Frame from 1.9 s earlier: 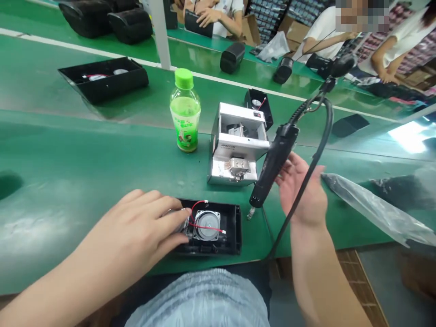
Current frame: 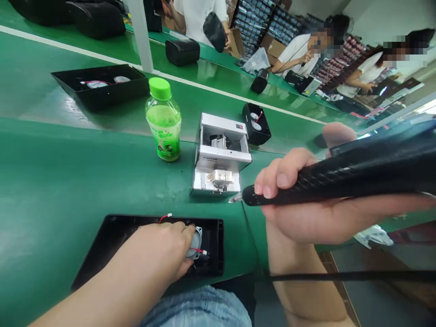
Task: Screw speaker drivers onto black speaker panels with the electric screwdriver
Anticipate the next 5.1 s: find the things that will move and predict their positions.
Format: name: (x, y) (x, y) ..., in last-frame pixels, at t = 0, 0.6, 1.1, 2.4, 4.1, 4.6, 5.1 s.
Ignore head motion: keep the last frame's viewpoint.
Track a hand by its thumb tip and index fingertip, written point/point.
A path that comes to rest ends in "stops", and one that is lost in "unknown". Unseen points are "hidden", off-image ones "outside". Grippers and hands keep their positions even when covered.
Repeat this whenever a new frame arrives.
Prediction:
black electric screwdriver: (347, 174) (281, 145) (298, 167) (238, 208) hidden hidden hidden
left hand: (179, 254)/(189, 235) (178, 259)/(191, 235) (180, 258)/(194, 235) (190, 252)/(195, 237) (178, 253)/(187, 239) (186, 256)/(194, 236) (188, 256)/(192, 245)

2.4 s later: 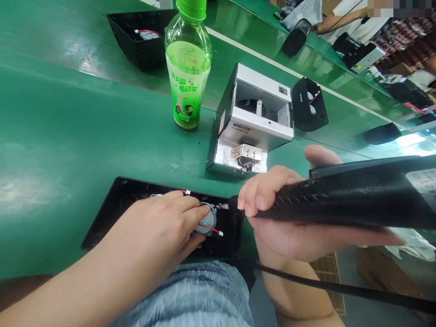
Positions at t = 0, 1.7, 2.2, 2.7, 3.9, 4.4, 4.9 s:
left hand: (202, 228)/(208, 214) (190, 227)/(200, 215) (197, 231)/(207, 213) (199, 231)/(204, 222) (195, 234)/(205, 220) (204, 248)/(200, 244) (190, 245)/(198, 245)

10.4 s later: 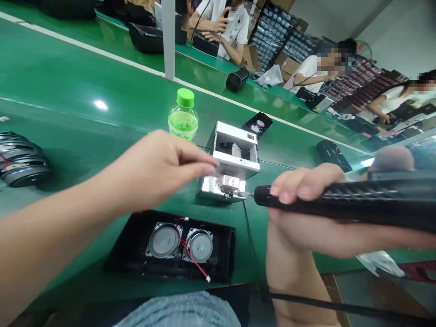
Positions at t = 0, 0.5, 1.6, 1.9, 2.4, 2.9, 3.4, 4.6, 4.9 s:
black electric screwdriver: (358, 200) (319, 155) (353, 271) (373, 268) (368, 191) (375, 196) (388, 188) (311, 156) (312, 183)
left hand: (214, 170)/(214, 171) (215, 152)/(212, 160) (208, 185)/(211, 189) (204, 184)/(211, 188) (222, 201)/(230, 203) (255, 225)/(229, 234) (214, 181)/(216, 185) (126, 243)/(112, 196) (152, 268)/(143, 208)

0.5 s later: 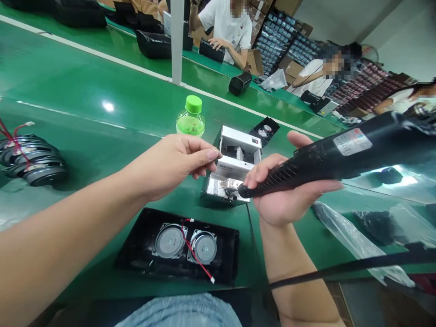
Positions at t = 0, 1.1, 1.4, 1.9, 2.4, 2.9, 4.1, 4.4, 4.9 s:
black electric screwdriver: (324, 161) (356, 273) (375, 270) (373, 196) (380, 201) (393, 194) (315, 161) (316, 187) (314, 173)
left hand: (221, 155)/(218, 163) (213, 187)/(216, 191) (209, 186)/(216, 190) (227, 202)/(235, 205) (260, 227)/(233, 236) (218, 184)/(221, 187) (135, 242)/(123, 196) (159, 267)/(151, 208) (159, 260)/(153, 207)

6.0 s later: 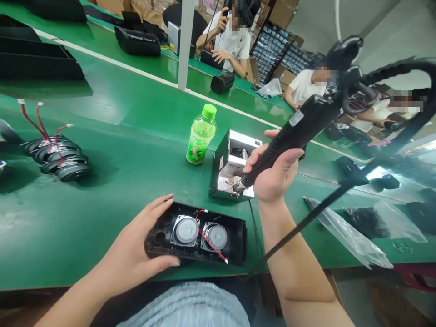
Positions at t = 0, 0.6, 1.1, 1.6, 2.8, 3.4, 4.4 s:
black electric screwdriver: (293, 136) (335, 184) (333, 170) (299, 163) hidden (359, 187) (353, 182)
left hand: (178, 250)/(171, 201) (179, 250)/(172, 201) (180, 247)/(173, 200) (181, 249)/(173, 201) (205, 234)/(207, 241) (249, 169)/(241, 179) (216, 180)/(216, 185)
right hand: (302, 146)/(267, 135) (375, 197)/(311, 153) (386, 180)/(311, 149) (327, 169)/(283, 146) unknown

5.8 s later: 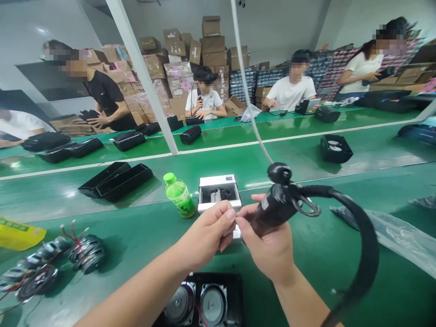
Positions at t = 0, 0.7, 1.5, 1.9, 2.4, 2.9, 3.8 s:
black electric screwdriver: (272, 209) (279, 205) (292, 203) (330, 214) (323, 214) (317, 212) (305, 220)
left hand: (238, 207)/(226, 225) (215, 200)/(219, 193) (230, 232)/(232, 233) (240, 267)/(234, 271) (229, 278)/(241, 285) (235, 278)/(237, 258) (235, 284)/(240, 291)
right hand: (239, 218)/(246, 208) (244, 213)/(255, 196) (276, 205)/(274, 188) (324, 220)/(306, 198) (322, 216)/(305, 194) (312, 215)/(297, 196) (305, 221)/(286, 200)

